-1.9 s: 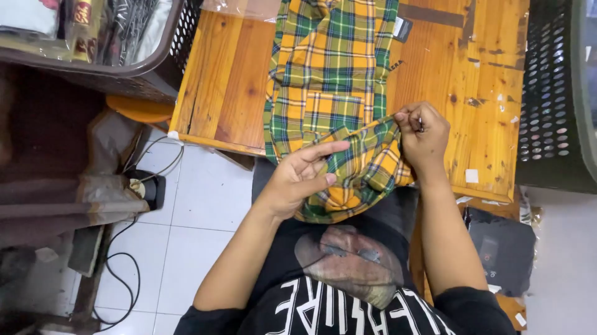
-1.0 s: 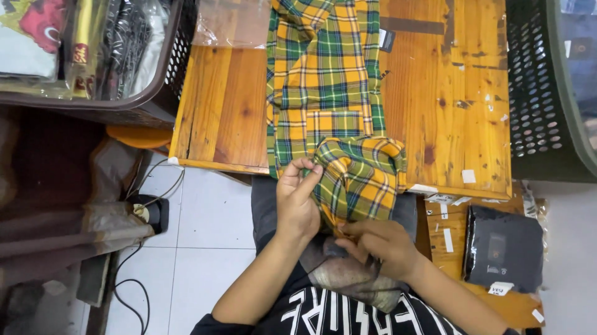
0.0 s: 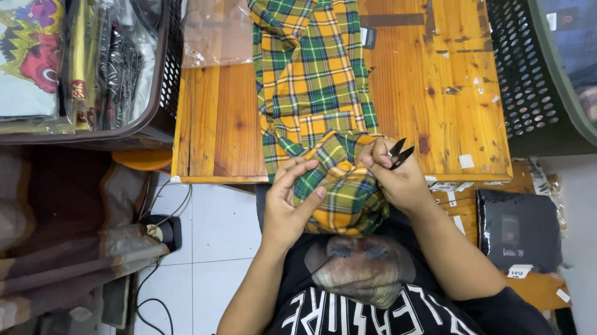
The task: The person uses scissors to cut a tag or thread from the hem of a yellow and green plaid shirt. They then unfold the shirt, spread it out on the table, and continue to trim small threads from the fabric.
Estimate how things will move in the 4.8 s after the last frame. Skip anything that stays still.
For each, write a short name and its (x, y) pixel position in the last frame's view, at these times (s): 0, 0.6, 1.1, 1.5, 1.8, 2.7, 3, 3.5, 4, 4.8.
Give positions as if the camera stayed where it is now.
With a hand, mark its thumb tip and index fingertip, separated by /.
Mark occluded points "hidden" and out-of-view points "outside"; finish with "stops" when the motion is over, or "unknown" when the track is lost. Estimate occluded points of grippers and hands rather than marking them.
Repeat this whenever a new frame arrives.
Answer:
yellow and green plaid shirt: (319, 114) (322, 118) (328, 122) (330, 122) (327, 121) (329, 125) stops
black thread snips: (398, 155) (396, 166) (421, 223) (450, 207) (476, 202) (421, 212) (424, 201) (419, 202) (445, 196) (421, 218)
left hand: (325, 189)/(313, 164) (328, 189)/(336, 168) (338, 199)/(346, 194) (336, 196)/(341, 178) (336, 196)/(338, 178) (370, 216)/(360, 200) (371, 216)/(362, 196) (369, 214)/(361, 196) (368, 213)/(355, 198) (375, 217)/(364, 193)
right hand: (363, 155)/(390, 168) (365, 162)/(393, 176) (369, 200)/(407, 228) (395, 184)/(430, 216) (424, 178)/(455, 209) (371, 209)/(411, 224) (373, 206)/(412, 214) (366, 209)/(409, 216) (387, 187)/(428, 210) (368, 211)/(413, 230)

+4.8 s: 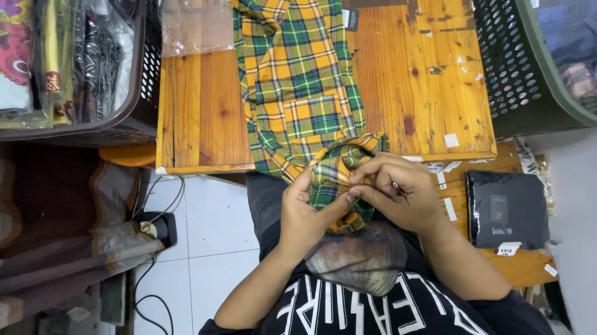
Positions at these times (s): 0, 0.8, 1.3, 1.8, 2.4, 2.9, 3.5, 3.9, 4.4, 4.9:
black thread snips: (398, 190) (401, 182) (366, 184) (363, 185) (363, 185) (362, 185) (360, 185) (357, 185) stops
right hand: (346, 187)/(391, 203) (462, 209)/(388, 176) (376, 168)/(387, 194) (375, 167)/(381, 195) (376, 164)/(383, 198) (372, 163)/(383, 196) (371, 163)/(383, 199) (367, 164)/(380, 196) (367, 164)/(375, 196) (366, 166)/(367, 193)

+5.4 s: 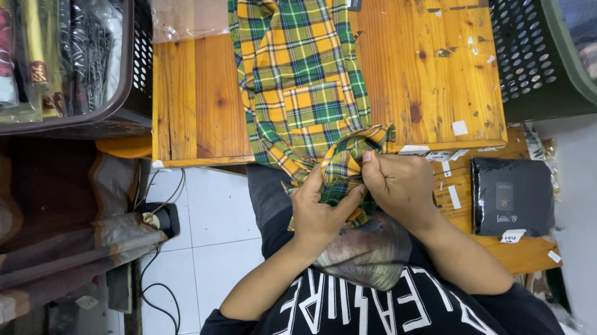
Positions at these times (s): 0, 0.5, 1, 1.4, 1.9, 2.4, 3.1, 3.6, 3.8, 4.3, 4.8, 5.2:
left hand: (364, 184)/(349, 161) (360, 184)/(348, 163) (353, 190)/(343, 162) (360, 188)/(347, 171) (361, 188)/(345, 165) (361, 189)/(345, 162) (366, 191)/(349, 163) stops
right hand: (367, 155)/(378, 189) (366, 154)/(380, 190) (371, 150)/(383, 187) (376, 149)/(386, 188) (375, 154)/(394, 194) (372, 156)/(392, 193) (371, 154)/(392, 194) (371, 153)/(389, 193) stops

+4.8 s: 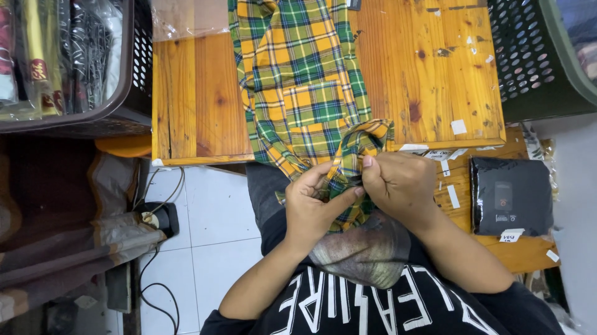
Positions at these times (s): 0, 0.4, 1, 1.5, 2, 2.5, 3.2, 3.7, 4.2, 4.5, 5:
yellow and green plaid shirt: (306, 95) (305, 95) (310, 94) (309, 95) (306, 98) (304, 84) (311, 92) (310, 94) (319, 99) (315, 105) (316, 100)
black thread snips: (357, 180) (360, 177) (372, 188) (390, 161) (381, 120) (374, 10) (371, 167) (397, 178) (430, 174) (420, 191) (425, 164)
left hand: (364, 191)/(349, 161) (366, 190)/(348, 159) (341, 179)/(326, 140) (315, 179)/(298, 126) (285, 156)/(273, 128) (254, 24)/outside (318, 174)/(318, 174) (277, 182)/(284, 163) (281, 178)/(285, 155) (271, 183)/(279, 164) (280, 186)/(271, 165)
right hand: (368, 155)/(381, 190) (371, 152)/(384, 187) (348, 182)/(347, 168) (378, 148)/(372, 163) (371, 119)/(369, 111) (381, 18)/outside (338, 165)/(370, 174) (365, 175)/(395, 183) (401, 167)/(419, 181) (386, 185)/(414, 199) (391, 158)/(414, 177)

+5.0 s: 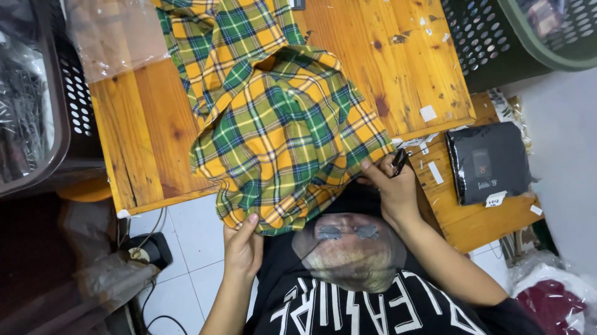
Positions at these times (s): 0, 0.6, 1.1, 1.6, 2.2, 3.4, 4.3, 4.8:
yellow and green plaid shirt: (275, 116) (278, 125) (279, 126) (251, 128) (246, 117) (245, 114) (230, 114) (236, 111)
black thread snips: (398, 163) (404, 161) (410, 158) (421, 127) (411, 122) (352, 174) (312, 155) (303, 189)
left hand: (256, 213)/(242, 192) (248, 215)/(240, 199) (216, 221)/(226, 198) (138, 206)/(134, 163) (141, 198)/(139, 156) (264, 185)/(269, 176) (193, 183)/(213, 175) (205, 177)/(222, 167)
right hand: (364, 162)/(390, 178) (378, 155)/(394, 169) (376, 156)/(398, 168) (390, 121)/(410, 137) (384, 113)/(415, 88) (328, 170)/(342, 186) (273, 145)/(309, 162) (266, 203)/(307, 203)

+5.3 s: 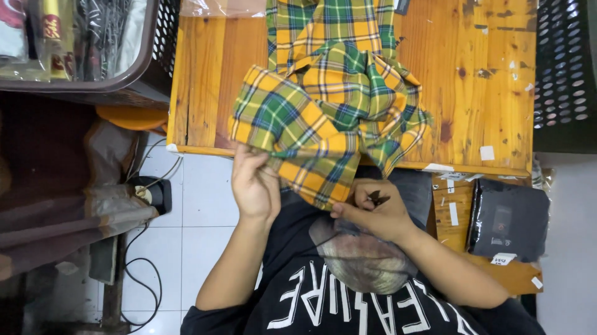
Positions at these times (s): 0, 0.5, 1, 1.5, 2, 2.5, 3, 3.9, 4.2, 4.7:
yellow and green plaid shirt: (331, 98) (334, 109) (343, 117) (367, 119) (347, 106) (375, 64) (313, 24) (424, 10) (421, 16) (401, 80)
black thread snips: (376, 198) (406, 207) (453, 170) (530, 156) (390, 81) hidden hidden hidden (479, 120) (496, 173)
left hand: (261, 158)/(256, 136) (260, 175)/(255, 162) (284, 248)/(283, 252) (244, 237)/(249, 227) (333, 51)/(308, 50) outside outside (157, 11)/(143, 8) (332, 132)/(334, 104) (301, 171)/(301, 168)
right hand: (325, 209)/(370, 217) (365, 204)/(394, 215) (415, 156)/(433, 179) (501, 161)/(516, 163) (370, 94)/(392, 84) (552, 16)/(563, 21) outside outside (455, 130)/(473, 125) (482, 162)/(491, 177)

